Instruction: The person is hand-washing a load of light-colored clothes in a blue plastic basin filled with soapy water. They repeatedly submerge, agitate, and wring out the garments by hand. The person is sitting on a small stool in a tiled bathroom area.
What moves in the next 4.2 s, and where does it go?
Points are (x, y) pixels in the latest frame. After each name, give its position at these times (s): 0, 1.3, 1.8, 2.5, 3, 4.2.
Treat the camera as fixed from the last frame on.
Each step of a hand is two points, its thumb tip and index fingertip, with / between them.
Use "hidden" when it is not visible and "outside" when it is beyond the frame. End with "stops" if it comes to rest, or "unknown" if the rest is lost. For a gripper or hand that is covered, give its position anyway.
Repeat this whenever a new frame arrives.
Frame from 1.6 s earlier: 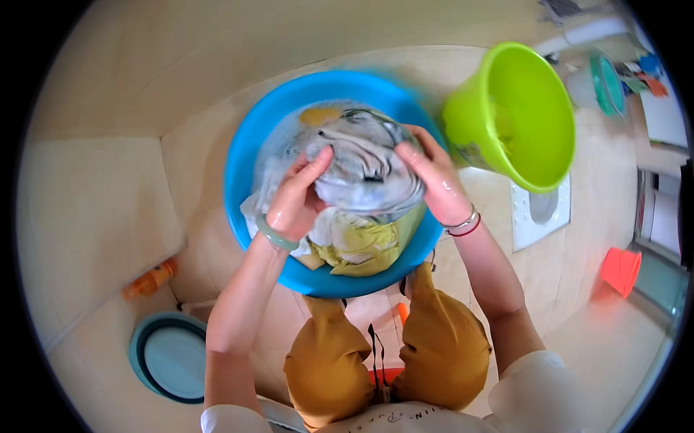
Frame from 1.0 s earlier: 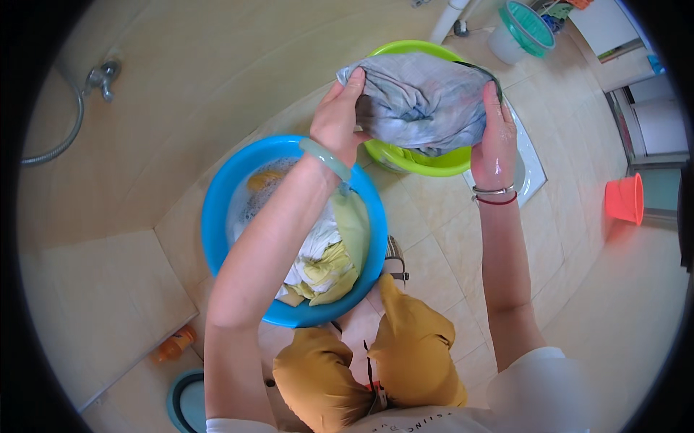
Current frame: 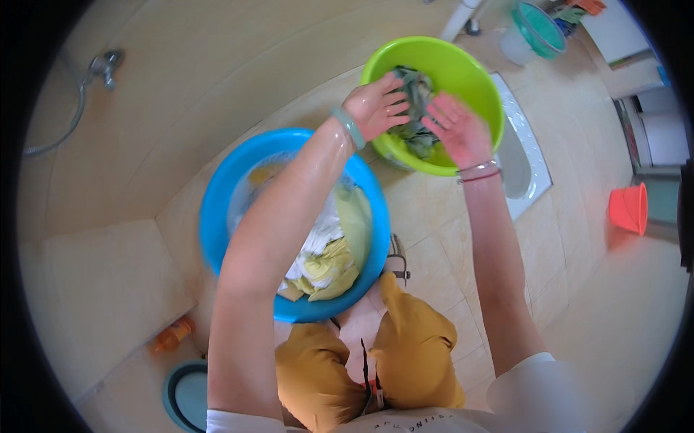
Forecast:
white printed T-shirt with yellow sleeves: (323, 241) (323, 241) (323, 241) (323, 241) (318, 257) (292, 225)
plain white garment: (278, 267) (278, 267) (261, 260) (276, 234) (272, 236) (259, 274)
mustard-yellow garment: (264, 173) (282, 188) (303, 207) (260, 191) stops
left hand: (394, 73)/(404, 83) (287, 212)/(274, 187) (288, 256)/(291, 239) (259, 213)/(262, 200) (257, 211)/(269, 194) (279, 248)/(275, 232)
right hand: (459, 96)/(442, 93) (317, 186)/(318, 175) (350, 191)/(353, 194) (307, 237)/(299, 209) (311, 239)/(314, 236) (305, 202)/(310, 207)

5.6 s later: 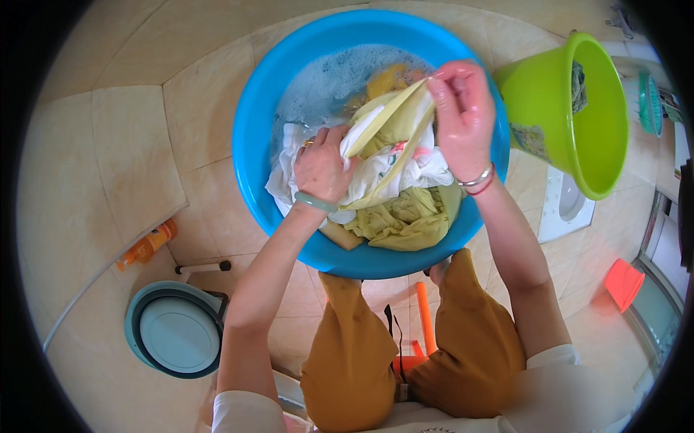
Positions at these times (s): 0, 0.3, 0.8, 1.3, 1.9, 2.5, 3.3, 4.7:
white printed T-shirt with yellow sleeves: (393, 146) (369, 171) (529, 245) hidden hidden (357, 270) (369, 129) (368, 122)
left hand: (356, 154)/(344, 126) (311, 148)/(311, 123) (349, 148)/(337, 113) unknown
right hand: (424, 85)/(434, 78) (415, 154)/(423, 128) (605, 133)/(586, 110) unknown

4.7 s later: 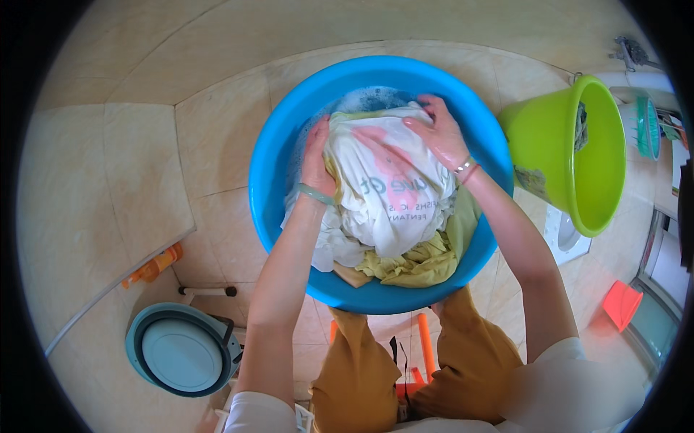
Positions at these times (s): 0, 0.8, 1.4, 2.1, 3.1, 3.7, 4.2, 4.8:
white printed T-shirt with yellow sleeves: (388, 173) (390, 186) (394, 205) (385, 209) (390, 192) (391, 194) (398, 212) (398, 203)
left hand: (331, 127)/(330, 117) (330, 127)/(360, 119) (349, 145)/(369, 144) (340, 132)/(350, 124) (326, 140)/(338, 133) (338, 130)/(368, 135) (352, 160)/(369, 156) (340, 144)/(354, 142)
right hand: (407, 121)/(418, 99) (342, 236)/(346, 222) (360, 132)/(364, 134) (344, 184)/(347, 168) (383, 122)/(388, 116) (326, 233)/(332, 229) (340, 147)/(347, 149) (378, 143)/(379, 133)

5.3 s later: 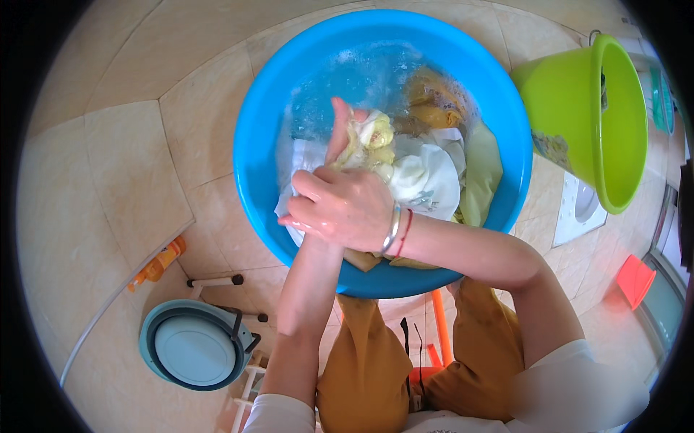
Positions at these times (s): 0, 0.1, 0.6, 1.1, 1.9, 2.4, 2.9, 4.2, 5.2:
white printed T-shirt with yellow sleeves: (396, 173) (397, 173) (394, 187) (395, 181) (401, 194) (371, 167) (367, 166) (382, 165) (379, 166)
left hand: (332, 104)/(361, 123) (324, 107)/(355, 130) (339, 127)/(361, 124) (327, 112)/(342, 106) (350, 142)/(372, 130) (307, 191)/(288, 152) (336, 190)/(335, 179) (354, 132)/(366, 124) (353, 139)/(367, 133)
right hand: (298, 220)/(316, 214) (293, 204)/(311, 203) (357, 95)/(367, 100) (360, 108)/(357, 101) (363, 105)/(371, 103) (404, 148)/(407, 122) (386, 168)/(379, 137) (351, 123)/(360, 127) (358, 128)/(366, 136)

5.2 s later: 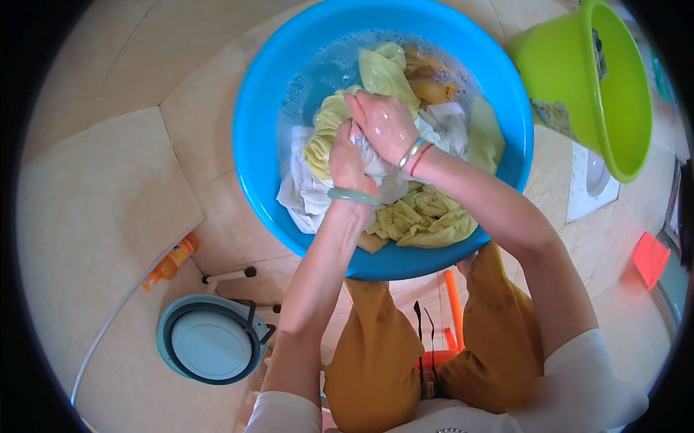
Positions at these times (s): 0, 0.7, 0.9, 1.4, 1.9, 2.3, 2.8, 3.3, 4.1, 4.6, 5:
white printed T-shirt with yellow sleeves: (374, 146) (381, 141) (381, 141) (379, 147) (379, 148) (372, 147) (364, 141) (356, 171) (376, 135) (376, 130) (371, 135)
left hand: (345, 121)/(360, 115) (319, 137)/(337, 125) (345, 113)/(365, 110) (341, 123)/(360, 112) (350, 125)/(367, 117) (316, 128)/(334, 117) (332, 140)/(314, 104) (308, 209)/(302, 180) (306, 111)/(334, 117) (316, 125)/(331, 120) (316, 125)/(332, 129)
right hand: (348, 109)/(358, 117) (314, 163)/(330, 158) (365, 93)/(372, 98) (344, 116)/(350, 116) (345, 106)/(358, 116) (334, 106)/(348, 103) (405, 143)/(406, 141) (396, 156)/(394, 126) (310, 162)/(323, 159) (315, 155)/(328, 153) (311, 165)/(326, 162)

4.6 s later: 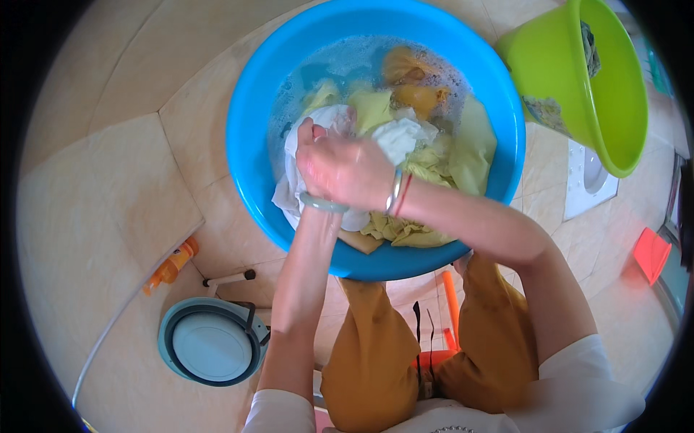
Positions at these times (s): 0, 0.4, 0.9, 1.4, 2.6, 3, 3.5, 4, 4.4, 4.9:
white printed T-shirt with yellow sleeves: (369, 132) (363, 138) (360, 139) (356, 140) (328, 137) (381, 130) (355, 149) (352, 149) (372, 145) (347, 121)
left hand: (310, 129)/(325, 124) (310, 130)/(326, 133) (318, 142)/(323, 131) (305, 149)/(318, 141) (227, 176)/(248, 148) (340, 136)/(323, 86) (313, 97)/(346, 92) (341, 127)/(353, 117) (334, 117)/(356, 107) (280, 117)/(284, 95)
right hand: (309, 158)/(322, 156) (305, 168)/(319, 165) (304, 174)/(316, 171) (308, 182)/(313, 176) (420, 90)/(390, 52) (437, 64)/(395, 77) (312, 228)/(318, 210) (335, 125)/(348, 131) (372, 78)/(377, 88) (384, 112)/(371, 73)

